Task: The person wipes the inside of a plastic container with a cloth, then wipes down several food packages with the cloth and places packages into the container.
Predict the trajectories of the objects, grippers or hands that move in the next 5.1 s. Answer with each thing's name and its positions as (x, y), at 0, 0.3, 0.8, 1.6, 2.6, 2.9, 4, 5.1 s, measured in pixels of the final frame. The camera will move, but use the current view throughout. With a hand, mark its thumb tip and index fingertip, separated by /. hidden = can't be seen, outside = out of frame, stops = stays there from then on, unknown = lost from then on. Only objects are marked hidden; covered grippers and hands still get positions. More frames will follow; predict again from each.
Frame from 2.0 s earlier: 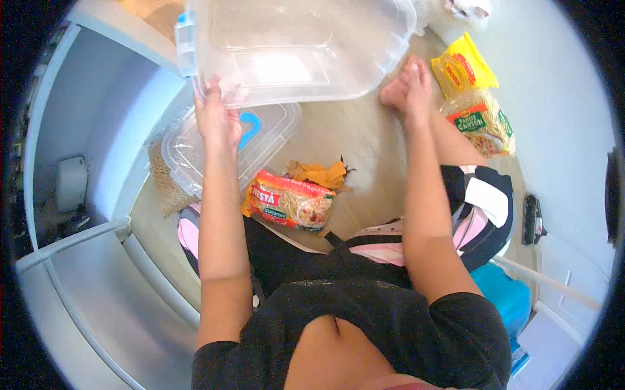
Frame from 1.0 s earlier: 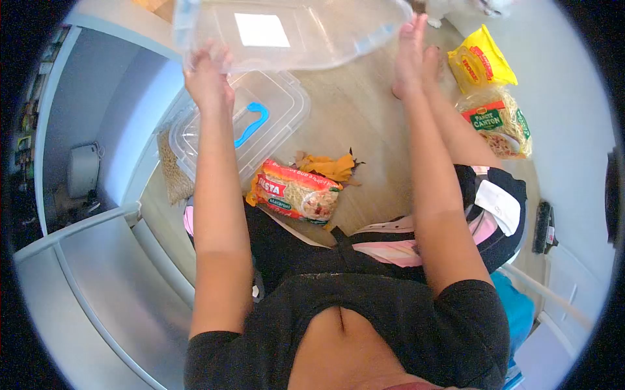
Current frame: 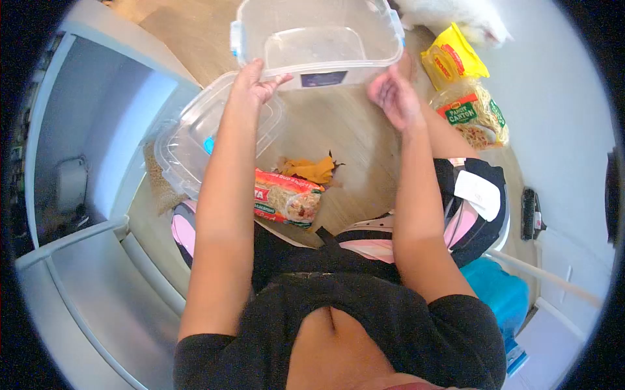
clear plastic storage container: (317, 44) (316, 45) (318, 67) (318, 67) (318, 67) (311, 38) (307, 45) (302, 60)
patterned orange and grey cloth: (311, 169) (306, 165) (312, 157) (337, 143) (271, 64) (252, 84) (307, 2) (339, 59)
left hand: (258, 59)/(262, 61) (264, 65)/(262, 77) (251, 117)/(260, 114) (327, 127)/(340, 123) (226, 41)/(227, 45) (240, 48)/(233, 48) (240, 65)/(227, 45) (246, 89)/(224, 60)
right hand: (397, 66)/(371, 68) (293, 184)/(285, 165) (309, 161)/(311, 149) (337, 124)/(334, 106) (264, 45)/(275, 18) (245, 82)/(264, 78) (313, 3)/outside (350, 58)/(343, 54)

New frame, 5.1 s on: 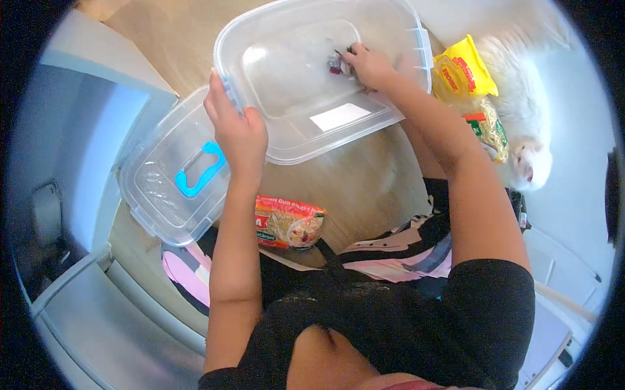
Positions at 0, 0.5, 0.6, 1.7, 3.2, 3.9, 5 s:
clear plastic storage container: (317, 76) (324, 83) (324, 83) (326, 82) (340, 87) (352, 33) (300, 19)
patterned orange and grey cloth: (342, 64) (302, 43) (286, 40) (270, 97) (319, 154) (478, 67) (533, 66)
left hand: (244, 112)/(214, 73) (246, 121)/(213, 85) (246, 120)/(213, 83) (250, 119)/(215, 86) (263, 106)/(220, 90) (320, 28)/(306, 28) (138, 59)/(172, 55)
right hand: (356, 64)/(348, 59) (308, 41)/(299, 28) (293, 47)/(282, 36) (280, 100)/(265, 96) (328, 161)/(321, 150) (490, 71)/(491, 56) (492, 139)/(526, 127)

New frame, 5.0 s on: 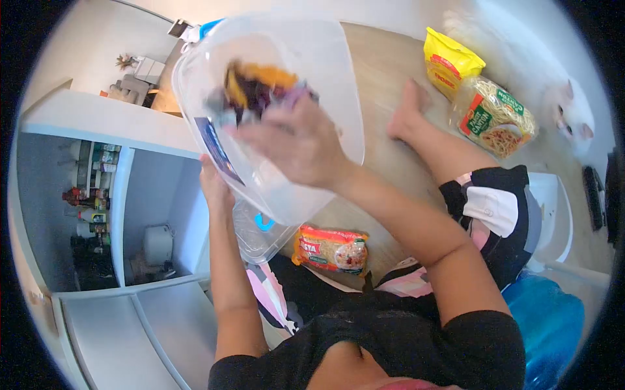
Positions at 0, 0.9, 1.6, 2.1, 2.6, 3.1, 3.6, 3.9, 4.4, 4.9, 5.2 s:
clear plastic storage container: (269, 112) (221, 108) (164, 205) (164, 272) (197, 296) (222, 300) (218, 303) (221, 297) stops
patterned orange and grey cloth: (259, 93) (323, 119) (344, 121) (324, 179) (327, 194) (328, 199) (330, 208) (322, 228) (315, 256) stops
left hand: (200, 156)/(220, 149) (173, 147)/(190, 142) (131, 236)/(136, 236) (130, 297)/(135, 298) (190, 312)/(187, 326) (230, 306)/(224, 312) (212, 334)/(214, 339) (205, 330)/(207, 335) (217, 286)/(213, 289) (239, 273)/(235, 276) (245, 275)/(240, 278)
right hand: (259, 143)/(242, 135) (317, 121)/(314, 109) (334, 107)/(331, 98) (301, 175)/(303, 168) (304, 187)/(304, 181) (305, 194)/(306, 189) (305, 207)/(307, 203) (303, 233)/(305, 226) (300, 254)/(299, 248) (334, 232)/(335, 221) (341, 239)/(345, 229)

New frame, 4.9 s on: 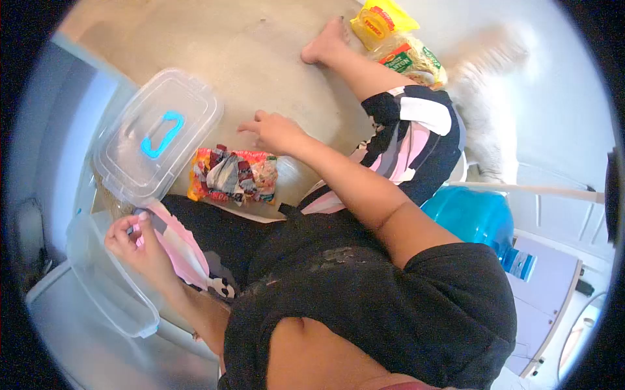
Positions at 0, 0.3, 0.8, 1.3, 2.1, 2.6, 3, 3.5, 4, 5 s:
clear pancit canton noodle package: (410, 60) (410, 60) (410, 60) (408, 43) outside (284, 17) (250, 37) (253, 41) (246, 45) (272, 54)
left hand: (141, 214)/(135, 220) (149, 215)/(143, 221) (150, 198)/(143, 202) (213, 117)/(207, 117) (272, 13)/outside (270, 36)/(253, 6) (256, 49)/(237, 23) (262, 50)/(247, 27) (191, 34)/(199, 32) (233, 93)/(227, 39)
right hand: (252, 146)/(251, 133) (255, 158)/(257, 147) (425, 65)/(439, 34) (428, 43)/(435, 24) (373, 9)/outside (328, 16)/(327, 2) outside (293, 53)/(273, 15) (313, 16)/(300, 34) (305, 23)/(308, 31)

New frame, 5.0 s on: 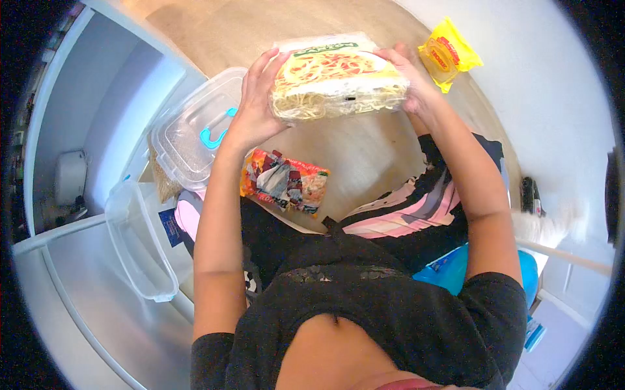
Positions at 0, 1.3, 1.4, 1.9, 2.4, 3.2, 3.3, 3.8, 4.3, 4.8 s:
patterned orange and grey cloth: (276, 179) (276, 179) (276, 179) (276, 179) (276, 179) (276, 179) (276, 179) (279, 182) (299, 142) (379, 87)
clear pancit canton noodle package: (337, 78) (308, 45) (303, 44) (311, 51) (330, 81) (340, 81) (340, 82) (332, 86) (325, 86) (329, 101)
left hand: (295, 109)/(294, 58) (299, 74)/(308, 49) (298, 73)/(310, 49) (290, 73)/(300, 49) (316, 87)/(303, 64) (311, 63)/(302, 56) (311, 57)/(304, 52) (288, 43)/(285, 51) (278, 68)/(276, 65) (285, 83)/(283, 82)
right hand: (371, 51)/(374, 59) (396, 86)/(386, 83) (380, 69)/(368, 63) (377, 73)/(367, 57) (349, 64)/(350, 58) (356, 60)/(351, 49) (360, 59)/(352, 49) (291, 203)/(278, 188) (296, 155)/(295, 138) (387, 96)/(385, 83)

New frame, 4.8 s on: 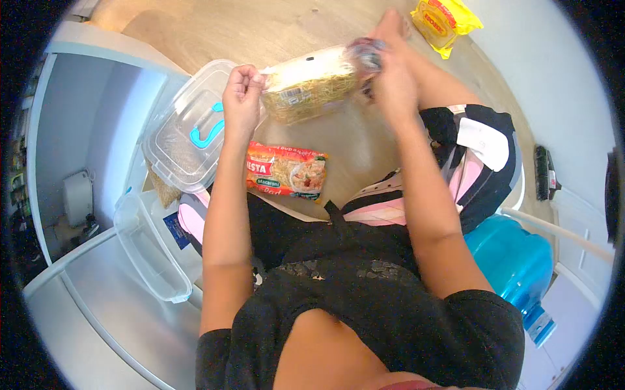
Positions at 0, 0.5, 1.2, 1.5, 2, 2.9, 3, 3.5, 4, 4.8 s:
patterned orange and grey cloth: (365, 60) (369, 100) (367, 108) (294, 37) (296, 80) (305, 101) (306, 107) (296, 105) (276, 103) (373, 126)
clear pancit canton noodle package: (311, 84) (305, 88) (303, 95) (304, 100) (307, 102) (304, 103) (298, 102) (290, 105) (313, 102) (313, 109)
left hand: (258, 73)/(256, 73) (251, 80)/(246, 77) (255, 84)/(258, 85) (257, 91)/(258, 92) (255, 82)/(254, 82) (264, 79)/(265, 78) (266, 80)/(266, 79) (258, 87)/(242, 66) (262, 87)/(248, 70) (263, 99)/(249, 80)
right hand: (377, 69)/(373, 55) (344, 73)/(349, 53) (355, 82)/(354, 75) outside (306, 78)/(287, 77) (333, 84)/(310, 69) (327, 102)/(305, 88) (318, 100)/(306, 87) (291, 102)/(281, 86) (359, 95)/(365, 87)

